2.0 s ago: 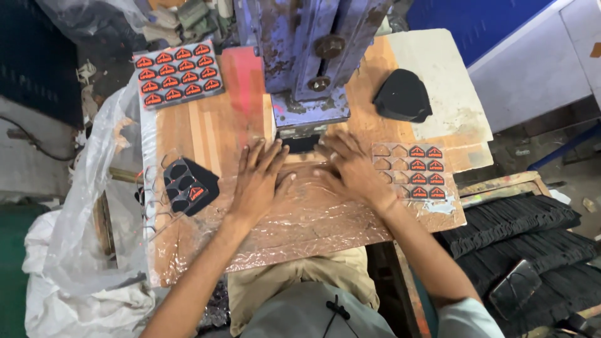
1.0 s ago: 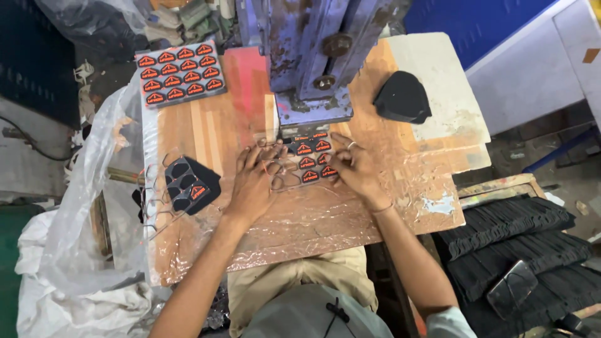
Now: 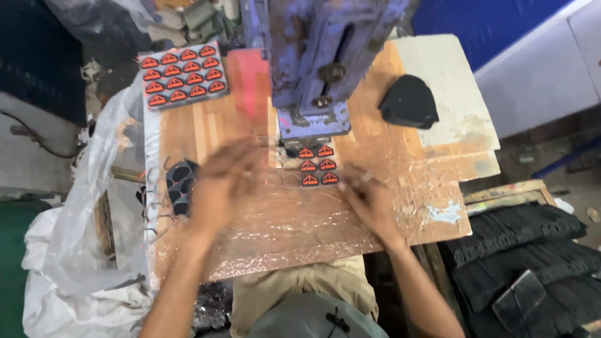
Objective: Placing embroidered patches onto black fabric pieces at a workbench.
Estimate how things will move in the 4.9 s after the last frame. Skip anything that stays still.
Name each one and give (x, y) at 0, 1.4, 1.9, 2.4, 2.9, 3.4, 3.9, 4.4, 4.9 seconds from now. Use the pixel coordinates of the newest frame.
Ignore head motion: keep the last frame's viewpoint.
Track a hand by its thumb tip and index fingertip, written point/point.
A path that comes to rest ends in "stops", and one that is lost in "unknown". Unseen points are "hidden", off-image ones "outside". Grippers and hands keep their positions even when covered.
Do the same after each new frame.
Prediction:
half-used clear sheet of orange patches: (300, 165) (300, 165) (300, 165) (300, 165) (300, 165) (306, 166) (313, 161) (188, 211) (181, 204)
black fabric piece with orange patch: (184, 185) (258, 204) hidden hidden hidden hidden hidden hidden hidden
black fabric piece: (299, 148) (299, 148) (299, 148) (299, 148) (299, 148) (289, 145) (292, 133) (169, 173) (174, 164)
full clear sheet of orange patches: (183, 75) (183, 75) (183, 75) (196, 73) (203, 103) (400, 187) (413, 181) stops
black fabric piece: (408, 101) (408, 101) (408, 101) (408, 101) (408, 101) (408, 101) (418, 95) (312, 183) (304, 144)
left hand: (242, 175)/(247, 161) (286, 196)/(277, 176) (168, 170)/(144, 151) (223, 88)/(221, 66) (217, 122)/(222, 117) (292, 148)/(268, 110) (302, 138)/(293, 114) (177, 198)/(156, 174) (295, 174)/(287, 142)
right hand: (342, 182)/(344, 180) (256, 284)/(255, 280) unknown

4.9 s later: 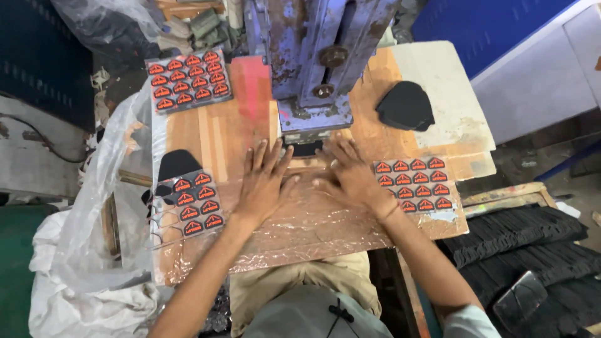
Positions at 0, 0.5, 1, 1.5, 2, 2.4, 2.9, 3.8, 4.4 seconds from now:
half-used clear sheet of orange patches: (185, 208) (185, 208) (185, 208) (185, 208) (185, 208) (185, 208) (292, 237) (377, 189) (396, 185)
black fabric piece: (178, 172) (178, 172) (178, 172) (178, 172) (178, 172) (178, 172) (268, 204) (131, 204) hidden
full clear sheet of orange patches: (413, 185) (415, 182) (360, 187) (335, 155) (335, 158) (338, 157) (332, 156) (332, 156) (324, 156)
black fabric piece: (305, 147) (307, 146) (307, 146) (299, 147) (299, 147) (299, 147) (299, 147) (299, 147) (282, 144)
left hand: (297, 178)/(289, 146) (297, 178)/(290, 150) (295, 176)/(291, 151) (299, 182)/(294, 153) (301, 184)/(296, 155) (250, 173)/(227, 140) (281, 215)/(270, 189) (129, 199)/(101, 186) (296, 144)/(269, 108)
right hand: (316, 181)/(320, 149) (358, 175)/(369, 162) (385, 188)/(390, 169) (353, 149)/(355, 140) (353, 152)/(354, 141) (365, 172)/(367, 149) (315, 216)/(315, 194) (412, 170)/(412, 161) (425, 160)/(432, 149)

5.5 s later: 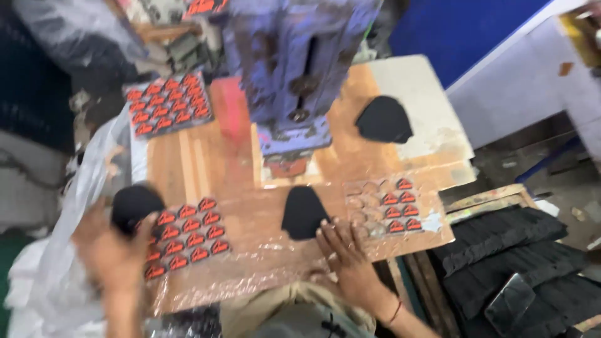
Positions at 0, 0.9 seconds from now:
black fabric piece: (304, 212) (293, 163)
left hand: (155, 215)/(103, 202) (290, 195)/(280, 165)
right hand: (312, 277)/(321, 233) (303, 190)/(308, 165)

